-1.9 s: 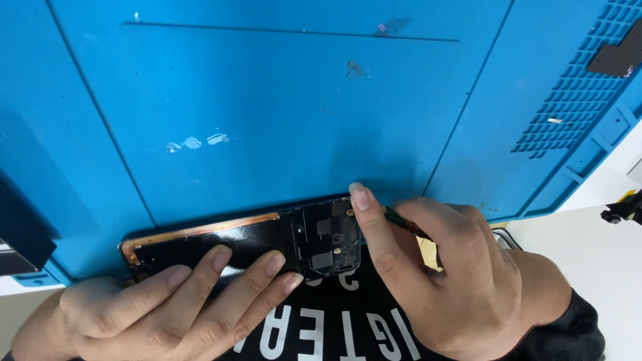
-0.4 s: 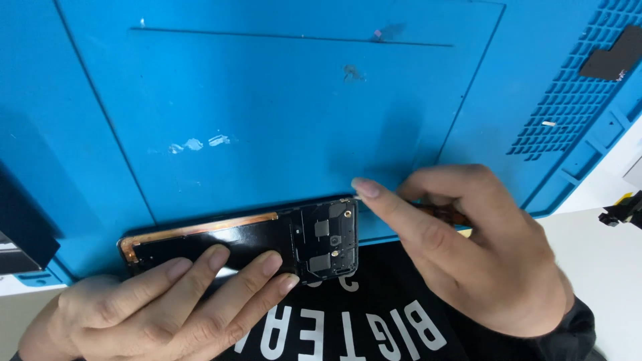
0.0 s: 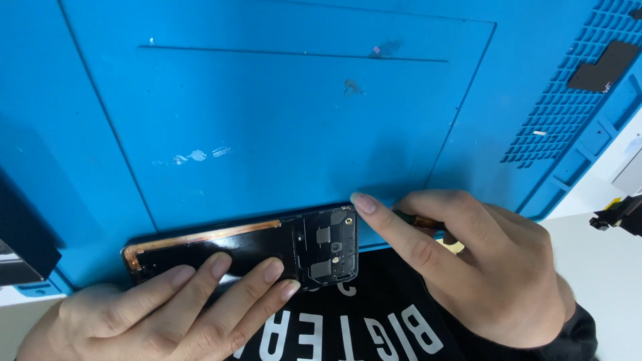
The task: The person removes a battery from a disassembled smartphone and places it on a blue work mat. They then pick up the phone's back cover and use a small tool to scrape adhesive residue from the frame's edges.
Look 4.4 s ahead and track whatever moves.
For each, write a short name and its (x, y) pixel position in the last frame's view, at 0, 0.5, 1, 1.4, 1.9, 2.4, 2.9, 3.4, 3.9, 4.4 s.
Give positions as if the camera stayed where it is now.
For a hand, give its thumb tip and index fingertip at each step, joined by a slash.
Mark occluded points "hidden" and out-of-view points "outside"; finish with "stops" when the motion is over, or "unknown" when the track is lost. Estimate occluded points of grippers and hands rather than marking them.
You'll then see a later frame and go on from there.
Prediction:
small scraper tool with green and orange handle: (426, 224) (414, 223) (404, 230) (402, 226) (397, 223) (407, 225) (431, 213) (399, 220) (413, 220) (392, 227)
left hand: (260, 329)/(288, 292) (260, 328)/(284, 293) (257, 335)/(286, 295) (260, 330)/(285, 297) (258, 330)/(281, 296) (251, 337)/(284, 294) (240, 343)/(276, 299) (248, 334)/(286, 292) (248, 321)/(279, 293) (252, 339)/(283, 298)
right hand: (398, 230)/(372, 203) (396, 219)/(361, 196) (397, 215)/(358, 197) (393, 220)/(357, 196) (397, 214)/(352, 198) (396, 209)/(355, 198) (393, 224)/(370, 199) (382, 206)/(342, 199) (387, 218)/(351, 206) (367, 219)/(325, 207)

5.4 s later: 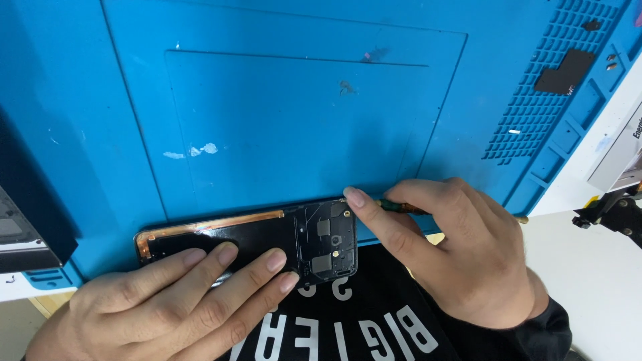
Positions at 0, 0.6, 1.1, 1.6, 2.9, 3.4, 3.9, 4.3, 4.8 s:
small scraper tool with green and orange handle: (416, 210) (410, 206) (420, 212) (428, 197) (395, 218) (421, 211) (402, 206) (425, 206) (411, 220)
left hand: (249, 318)/(291, 283) (254, 337)/(286, 281) (255, 336)/(287, 285) (258, 328)/(287, 284) (250, 344)/(285, 283) (249, 357)/(285, 287) (249, 339)/(283, 289) (252, 333)/(286, 285) (246, 341)/(282, 291)
right hand: (391, 202)/(357, 193) (383, 208)/(356, 195) (390, 213)/(368, 198) (389, 191)/(368, 186) (384, 202)/(356, 191) (388, 216)/(370, 202) (375, 203)/(345, 194) (391, 207)/(362, 193) (383, 203)/(349, 193)

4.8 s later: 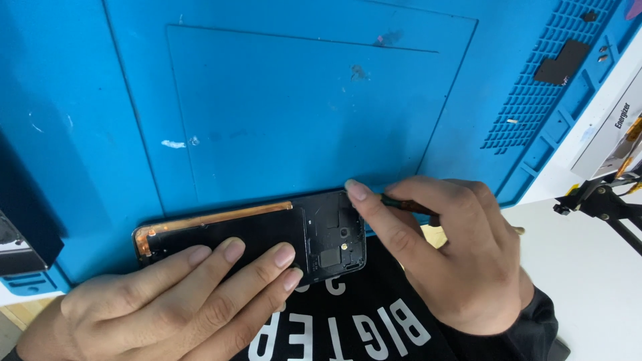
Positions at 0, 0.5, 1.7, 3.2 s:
black smartphone frame with copper strip: (252, 241) (254, 241) (227, 258) outside
small scraper tool with green and orange handle: (421, 209) (452, 199) (402, 198) outside
left hand: (254, 339)/(291, 285) (248, 353)/(291, 288) (242, 317)/(256, 287) outside
right hand: (390, 193)/(359, 183) (421, 194)/(387, 181) (354, 205)/(315, 188) outside

